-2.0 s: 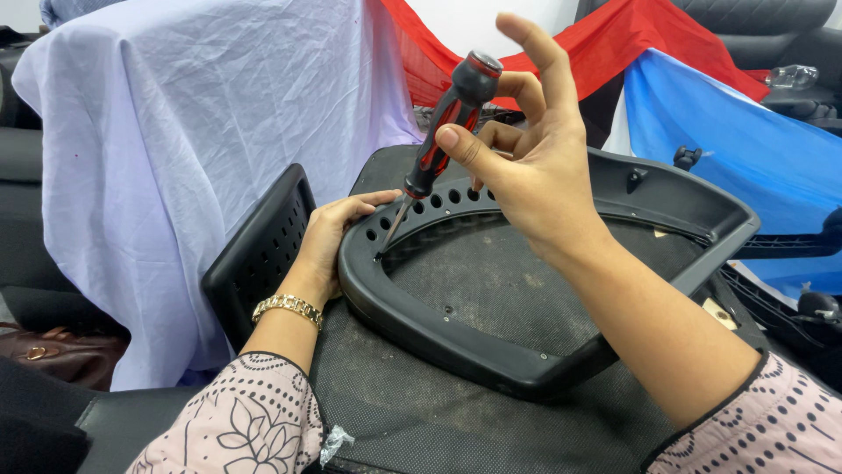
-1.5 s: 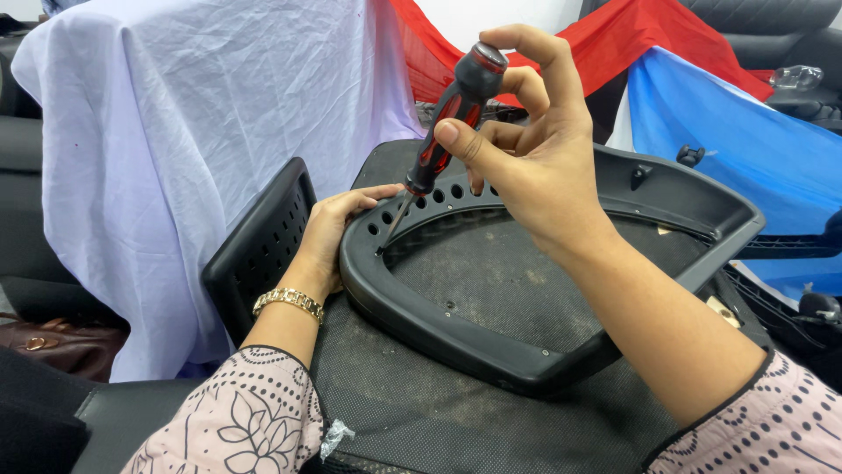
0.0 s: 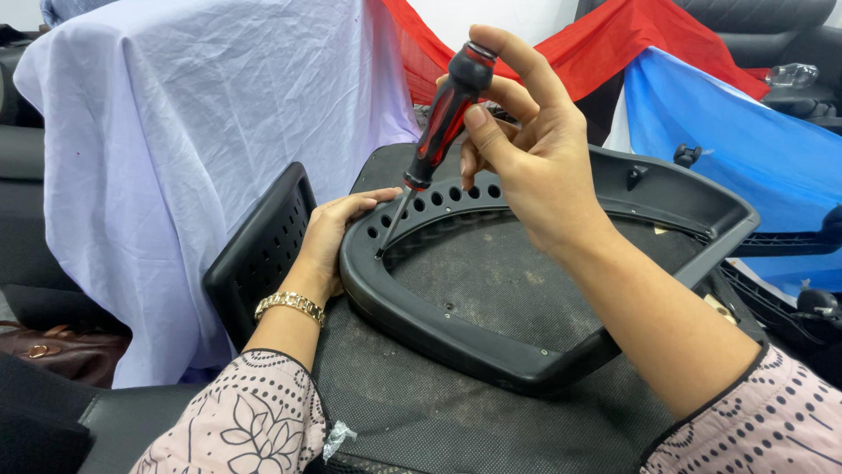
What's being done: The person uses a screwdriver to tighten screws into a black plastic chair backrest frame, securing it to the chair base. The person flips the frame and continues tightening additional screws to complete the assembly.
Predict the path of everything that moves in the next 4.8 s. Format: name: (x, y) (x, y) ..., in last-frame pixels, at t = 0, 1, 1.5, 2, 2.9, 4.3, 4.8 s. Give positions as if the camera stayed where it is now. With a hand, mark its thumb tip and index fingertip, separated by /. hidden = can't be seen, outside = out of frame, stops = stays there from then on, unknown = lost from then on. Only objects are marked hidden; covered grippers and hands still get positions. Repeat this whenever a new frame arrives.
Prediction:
right hand: (463, 116)/(477, 36) (477, 106)/(498, 37) (468, 115)/(492, 30) (465, 117)/(488, 34) (464, 117)/(482, 32) (468, 112)/(482, 35) (467, 120)/(487, 41)

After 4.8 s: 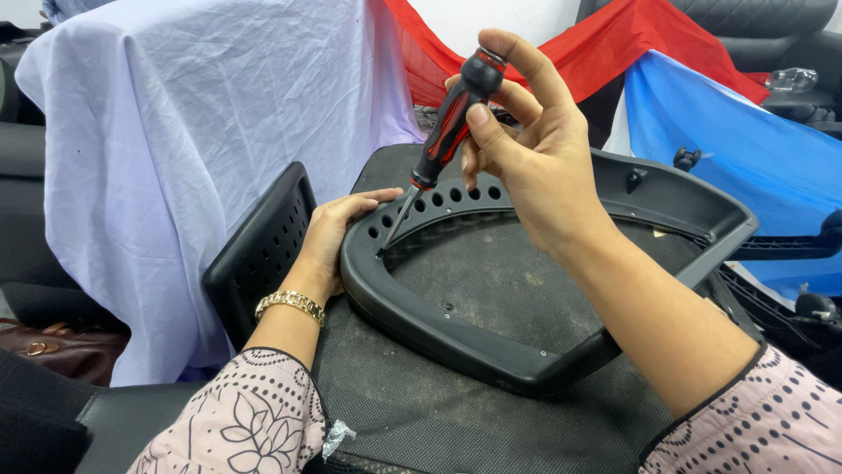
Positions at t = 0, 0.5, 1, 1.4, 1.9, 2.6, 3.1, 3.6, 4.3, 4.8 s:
left hand: (367, 202)/(397, 195) (369, 202)/(396, 194) (368, 203)/(395, 195) (377, 205)/(381, 242) (388, 211)/(386, 243) (386, 211)/(387, 241) (386, 211)/(386, 240) (383, 206)/(369, 238) (382, 204)/(376, 239) (384, 204)/(395, 230)

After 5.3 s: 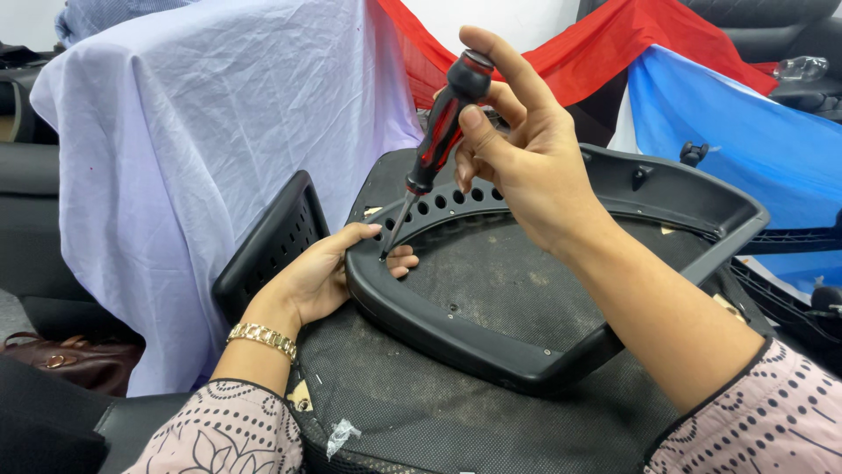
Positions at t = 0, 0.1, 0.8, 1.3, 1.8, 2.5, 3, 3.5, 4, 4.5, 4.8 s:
left hand: (373, 225)/(400, 244) (368, 231)/(400, 251) (364, 240)/(393, 255) stops
right hand: (458, 117)/(468, 34) (465, 116)/(472, 34) (460, 118)/(474, 42) (454, 127)/(469, 42) (453, 130)/(471, 50) (462, 127)/(479, 51) (460, 128)/(476, 55) (462, 128)/(476, 55) (460, 129)/(477, 52) (460, 127)/(467, 55) (453, 128)/(471, 45)

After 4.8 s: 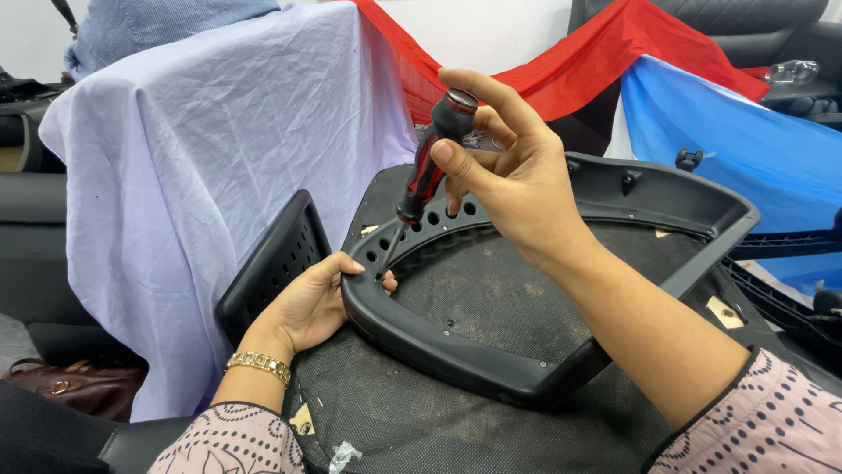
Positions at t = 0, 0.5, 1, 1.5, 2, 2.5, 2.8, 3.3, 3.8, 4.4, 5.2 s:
left hand: (357, 263)/(387, 276) (357, 263)/(387, 276) (358, 264)/(388, 276) (358, 264)/(390, 276) (360, 261)/(392, 276) (360, 252)/(370, 270) (359, 254)/(373, 275) (361, 256)/(372, 275) (362, 259)/(374, 280) (358, 257)/(371, 276) (377, 240)/(385, 259)

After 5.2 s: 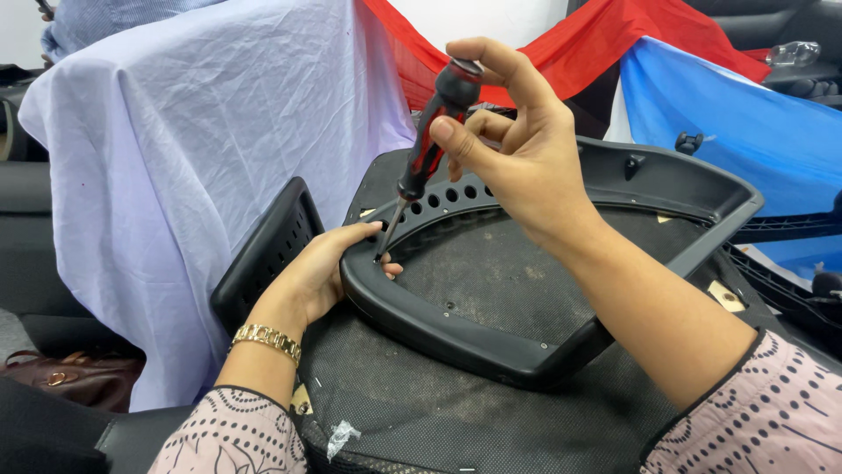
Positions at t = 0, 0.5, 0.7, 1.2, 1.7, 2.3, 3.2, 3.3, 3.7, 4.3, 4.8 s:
left hand: (374, 224)/(383, 243) (366, 236)/(375, 224) (363, 235)/(375, 223) (362, 238)/(372, 222) (360, 240)/(376, 214) (358, 234)/(375, 215) (350, 231)/(372, 216) (350, 231)/(372, 216) (349, 230)/(371, 215) (362, 230)/(371, 249) (366, 225)/(369, 252)
right hand: (439, 129)/(454, 48) (440, 121)/(451, 43) (443, 115)/(453, 50) (441, 117)/(451, 49) (438, 122)/(446, 54) (446, 116)/(450, 54) (447, 122)/(457, 55) (451, 117)/(462, 44) (452, 118)/(463, 48) stops

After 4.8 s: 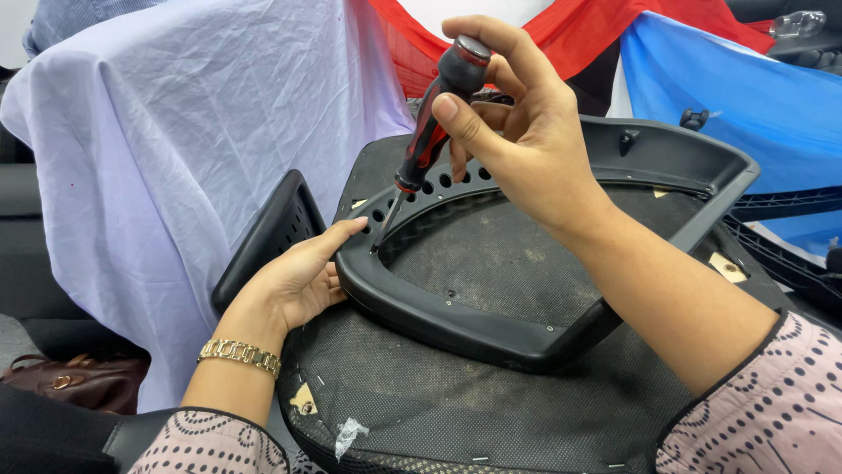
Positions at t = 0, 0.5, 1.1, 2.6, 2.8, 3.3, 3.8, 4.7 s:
red and black screwdriver: (428, 136) (428, 138) (422, 133) (430, 127) (432, 133) (432, 128) (407, 121) (382, 218)
left hand: (360, 218)/(365, 246) (357, 218)/(361, 247) (356, 215)/(352, 253) (354, 214)/(360, 248) (355, 208)/(364, 247) (356, 204)/(362, 246) (357, 203)/(366, 243) (351, 194)/(371, 243)
right hand: (443, 109)/(454, 36) (449, 105)/(454, 25) (446, 97)/(453, 27) (438, 115)/(462, 21) (450, 99)/(473, 38) (463, 96)/(485, 52) (391, 153)/(376, 127) (385, 249)/(380, 227)

